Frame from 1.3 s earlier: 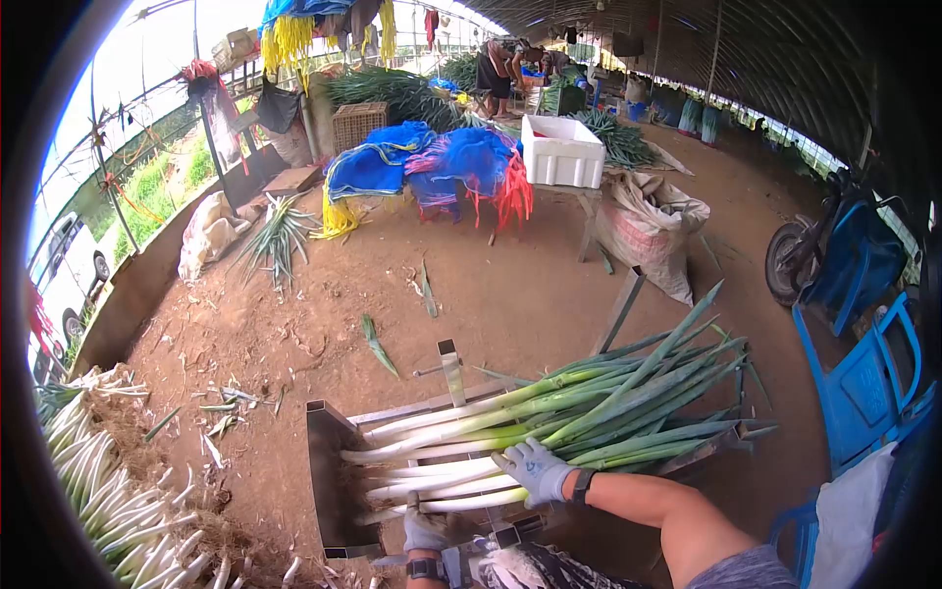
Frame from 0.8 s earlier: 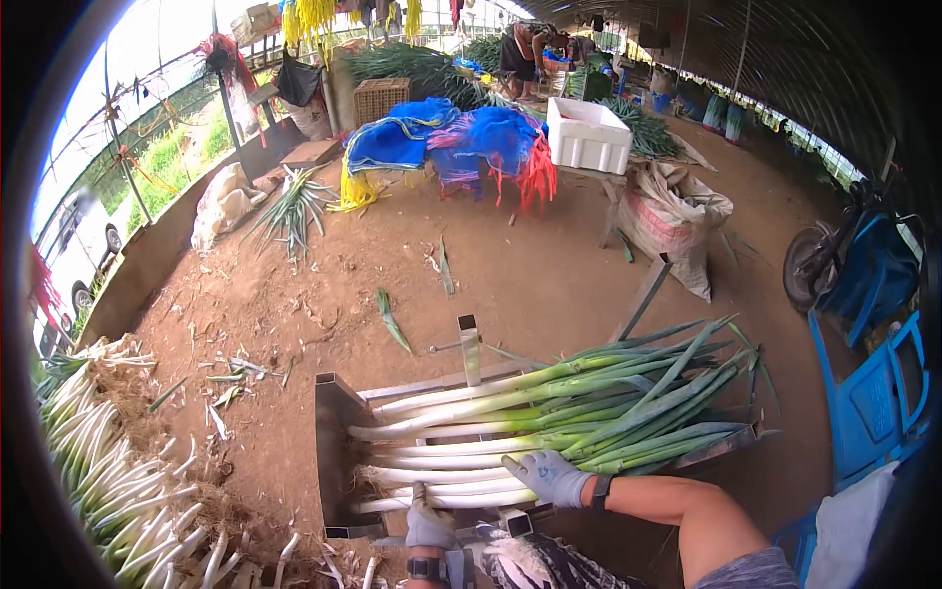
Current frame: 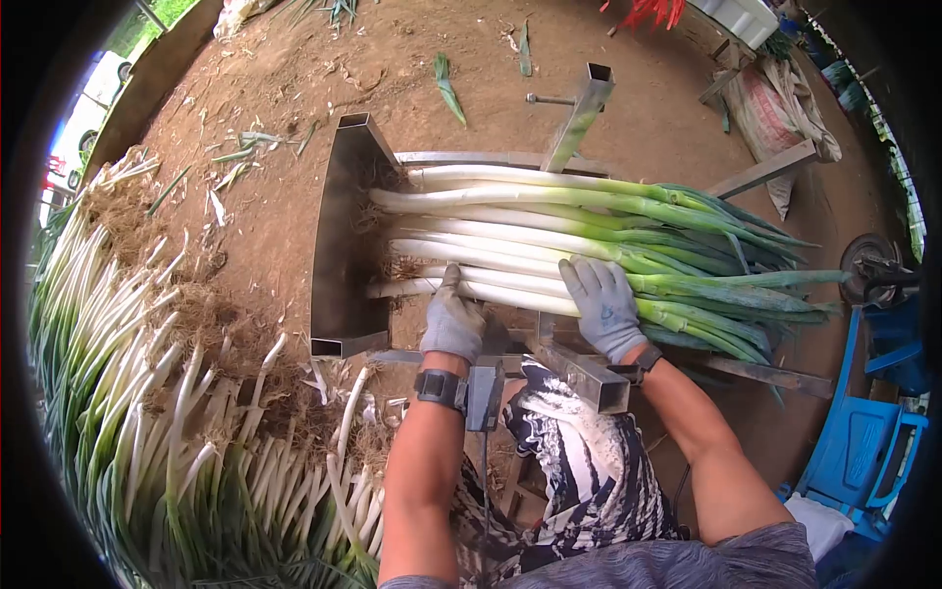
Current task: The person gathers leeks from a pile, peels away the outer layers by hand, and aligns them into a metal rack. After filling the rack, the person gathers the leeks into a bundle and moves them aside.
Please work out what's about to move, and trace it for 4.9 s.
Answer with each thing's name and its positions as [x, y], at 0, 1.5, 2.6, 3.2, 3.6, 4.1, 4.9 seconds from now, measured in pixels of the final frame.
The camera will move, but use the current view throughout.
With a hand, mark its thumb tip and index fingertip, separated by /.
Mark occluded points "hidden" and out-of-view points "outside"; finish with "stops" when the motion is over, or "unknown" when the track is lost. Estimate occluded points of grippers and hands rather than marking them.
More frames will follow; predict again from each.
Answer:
left hand: [464, 275]/[470, 275] [457, 326]/[433, 287] [451, 310]/[434, 277] [457, 296]/[434, 255] [462, 283]/[438, 246] [476, 269]/[460, 239] [475, 224]/[460, 193]
right hand: [582, 297]/[566, 263] [558, 304]/[552, 288] [548, 278]/[546, 256] [529, 286]/[532, 273] [531, 260]/[525, 249] [583, 210]/[582, 184] [579, 231]/[575, 208]

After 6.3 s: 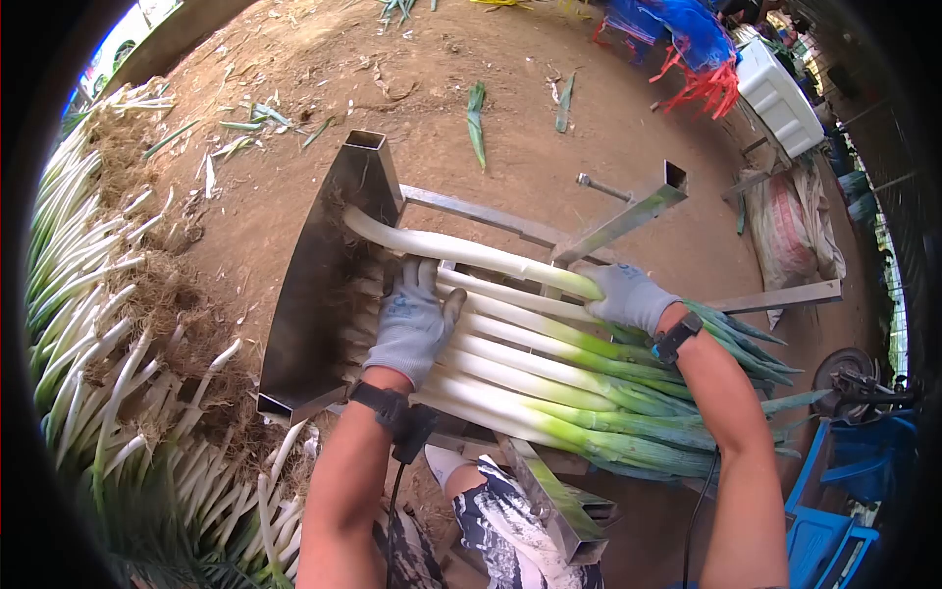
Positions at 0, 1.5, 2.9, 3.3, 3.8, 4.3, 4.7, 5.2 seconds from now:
bunch of leeks: [545, 350] [550, 349] [566, 356] [573, 349] [559, 349] [540, 342] [545, 339] [553, 346]
left hand: [458, 295]/[433, 256] [438, 267]/[426, 227] [352, 445]/[354, 410] [306, 523]/[310, 516] [342, 523]/[348, 518] [301, 537]/[313, 512] [465, 285]/[421, 243] [448, 283]/[416, 256]
right hand: [598, 302]/[585, 276] [577, 286]/[594, 274] [570, 299]/[586, 269] [649, 325]/[666, 293] [638, 304]/[645, 287] [597, 286]/[611, 273] [593, 286]/[604, 268] [587, 303]/[598, 259]

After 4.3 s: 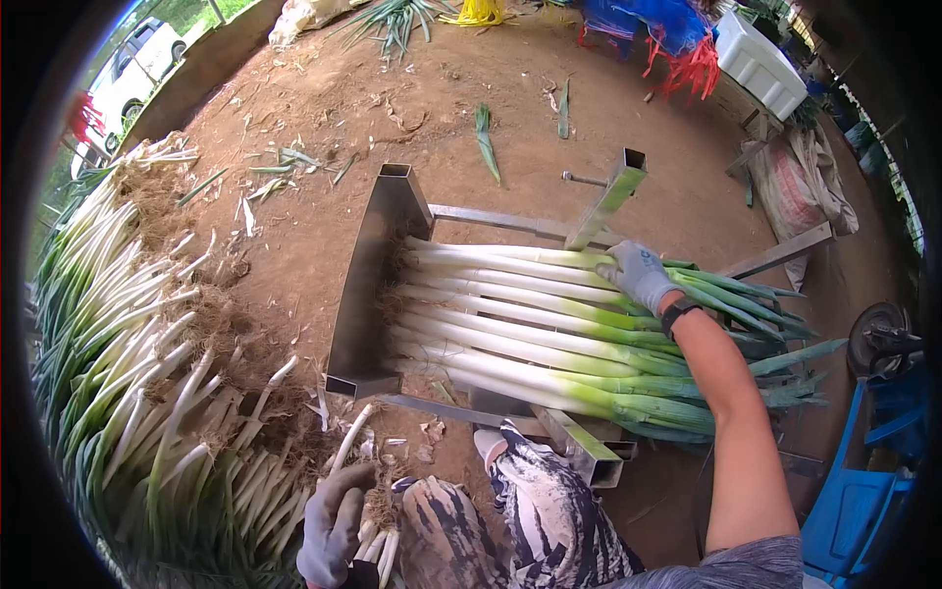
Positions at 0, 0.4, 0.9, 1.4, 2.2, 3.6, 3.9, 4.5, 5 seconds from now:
long curved leek: hidden hidden hidden [334, 489] [334, 489] [339, 516] [352, 556] [358, 588] [358, 588]
slender leek: hidden hidden hidden [314, 563] [328, 543] [337, 561] hidden hidden hidden
left hand: [360, 494]/[372, 473] [491, 279]/[451, 250] [476, 277]/[448, 261] [357, 550]/[350, 541] [340, 536]/[324, 531] [339, 531]/[328, 527] [346, 573]/[342, 571] outside/[326, 581] [337, 531]/[328, 525]
right hand: [607, 267]/[619, 255] [603, 267]/[612, 252] [598, 282]/[602, 243] [607, 312]/[599, 282] [569, 410]/[573, 375] [569, 412]/[583, 378] [575, 405]/[587, 373] [581, 397]/[587, 373] [608, 374]/[612, 350]

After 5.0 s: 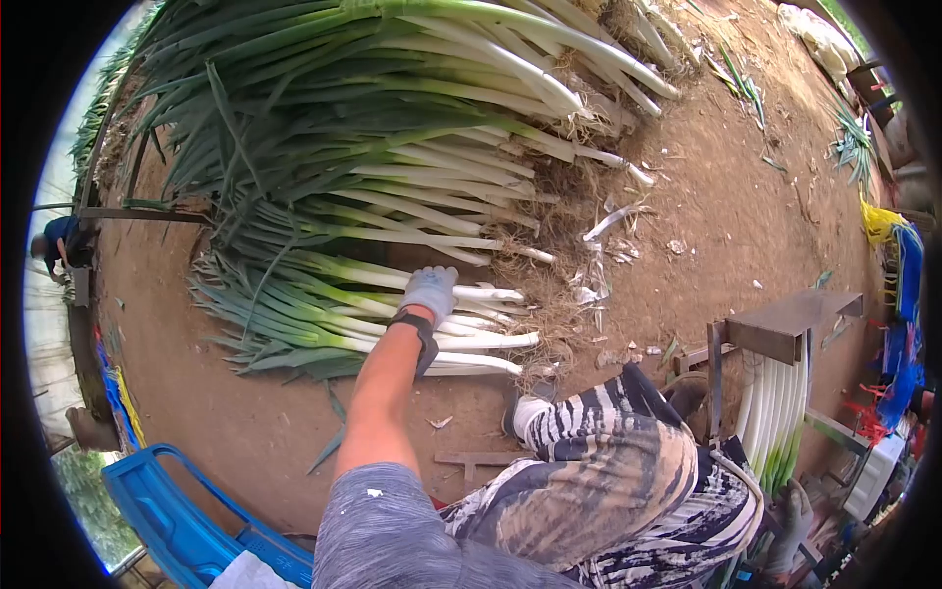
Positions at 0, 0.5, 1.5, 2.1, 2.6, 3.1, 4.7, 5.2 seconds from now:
thick leek with a torn leaf: [375, 275] [568, 431] outside outside outside outside [614, 568] outside
left hand: [455, 297]/[452, 281] [721, 479]/[750, 443] outside outside outside outside outside/[509, 587] unknown
right hand: [796, 492]/[792, 482] [797, 484]/[801, 470] outside/[720, 587] outside outside outside outside unknown

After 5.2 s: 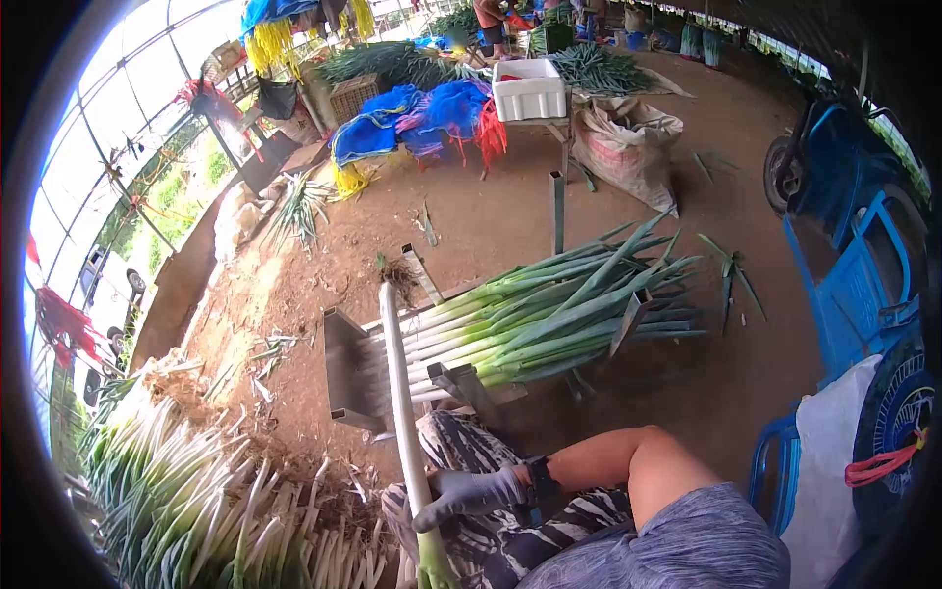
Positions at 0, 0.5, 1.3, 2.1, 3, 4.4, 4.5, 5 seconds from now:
thick leek with a torn leaf: [468, 410] [546, 190] hidden hidden hidden hidden hidden hidden
pair of thick leeks: [240, 554] [240, 554] [240, 554] [240, 554] [240, 554] [298, 582] [295, 581] [263, 570]

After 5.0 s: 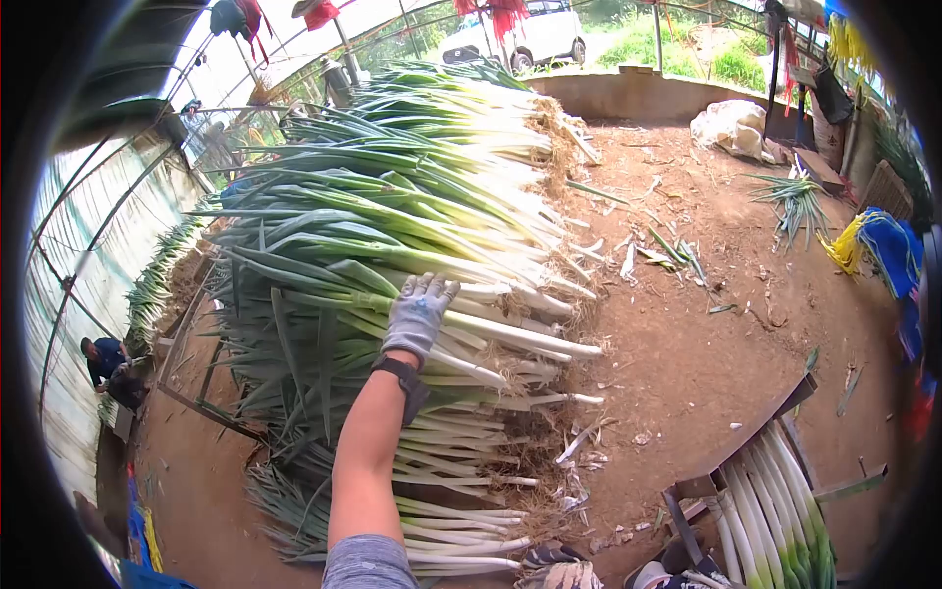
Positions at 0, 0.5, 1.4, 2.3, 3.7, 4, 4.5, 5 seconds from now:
pair of thick leeks: [410, 434] [402, 379] outside outside outside outside outside outside

